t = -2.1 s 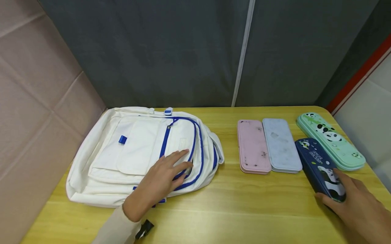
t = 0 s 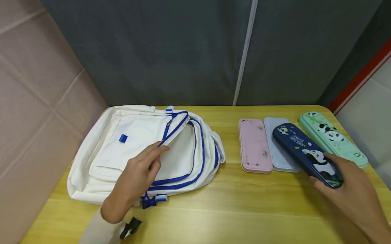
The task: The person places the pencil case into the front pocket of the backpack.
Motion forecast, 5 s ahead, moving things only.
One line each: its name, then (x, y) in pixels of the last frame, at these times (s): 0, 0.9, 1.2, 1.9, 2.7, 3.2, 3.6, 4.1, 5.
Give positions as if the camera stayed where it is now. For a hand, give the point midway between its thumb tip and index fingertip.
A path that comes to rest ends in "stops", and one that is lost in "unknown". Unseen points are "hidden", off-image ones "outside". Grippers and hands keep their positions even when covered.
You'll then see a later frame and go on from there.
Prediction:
navy panda pencil case: (307, 155) (254, 147) (240, 148) (211, 148) (188, 154) (179, 155) (178, 156) (182, 156) (168, 156)
left hand: (162, 154) (151, 149) (148, 148) (148, 150) (147, 146) (149, 146) (149, 146) (149, 146) (154, 146)
right hand: (321, 167) (268, 158) (252, 157) (225, 155) (200, 158) (192, 160) (191, 160) (204, 159) (186, 160)

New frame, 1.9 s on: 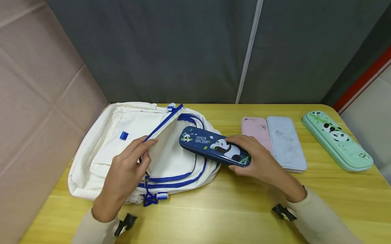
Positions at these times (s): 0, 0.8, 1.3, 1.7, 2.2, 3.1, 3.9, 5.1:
navy panda pencil case: (214, 146) (191, 152) (182, 154) (180, 155) (185, 155) (170, 155) (166, 159) (180, 172)
left hand: (149, 148) (148, 144) (151, 144) (151, 144) (151, 144) (156, 143) (156, 145) (163, 148)
right hand: (227, 154) (203, 156) (194, 158) (193, 158) (206, 158) (187, 158) (177, 162) (191, 159)

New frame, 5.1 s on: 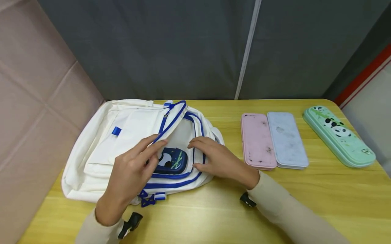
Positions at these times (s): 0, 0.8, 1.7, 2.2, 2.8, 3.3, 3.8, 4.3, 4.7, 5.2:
left hand: (160, 148) (172, 156) (186, 162) (174, 154) (179, 155) (187, 158) (193, 162) (195, 163) (192, 162) (186, 159)
right hand: (190, 158) (233, 150) (273, 153) (287, 153) (290, 152) (289, 152) (292, 151) stops

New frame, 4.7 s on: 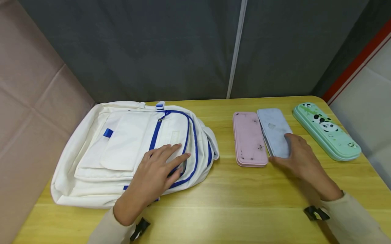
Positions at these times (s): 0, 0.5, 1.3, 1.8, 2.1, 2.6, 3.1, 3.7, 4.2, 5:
light blue pencil case: (276, 134) (278, 133) (280, 130) (270, 126) (257, 127) (235, 129) (221, 131) (197, 135) (183, 136) (181, 136)
left hand: (185, 163) (179, 160) (167, 153) (159, 151) (153, 149) (146, 147) (142, 146) (139, 144) stops
right hand: (281, 147) (283, 146) (288, 142) (280, 138) (267, 140) (248, 143) (234, 143) (212, 146) (199, 145) (202, 140)

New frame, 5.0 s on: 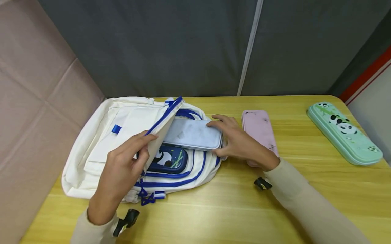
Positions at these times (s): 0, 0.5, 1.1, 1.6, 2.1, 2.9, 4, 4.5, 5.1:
light blue pencil case: (189, 134) (187, 133) (180, 132) (178, 132) (177, 132) (177, 132) (173, 133) (171, 134) (170, 135)
right hand: (210, 138) (211, 135) (198, 136) (191, 135) (191, 135) (190, 133) (180, 134) (176, 134) (173, 134)

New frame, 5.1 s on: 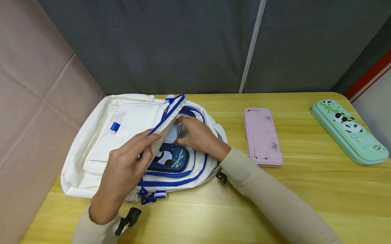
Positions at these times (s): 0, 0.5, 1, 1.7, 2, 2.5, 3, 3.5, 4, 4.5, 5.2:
mint green panda pencil case: (349, 131) (349, 131) (349, 131) (349, 131) (349, 131) (349, 131) (349, 131) (349, 131) (349, 129) (348, 128) (334, 120)
right hand: (174, 132) (179, 133) (204, 127) (252, 125) (274, 127) (307, 129) (342, 132) (350, 134) (353, 135) (355, 134) (340, 129)

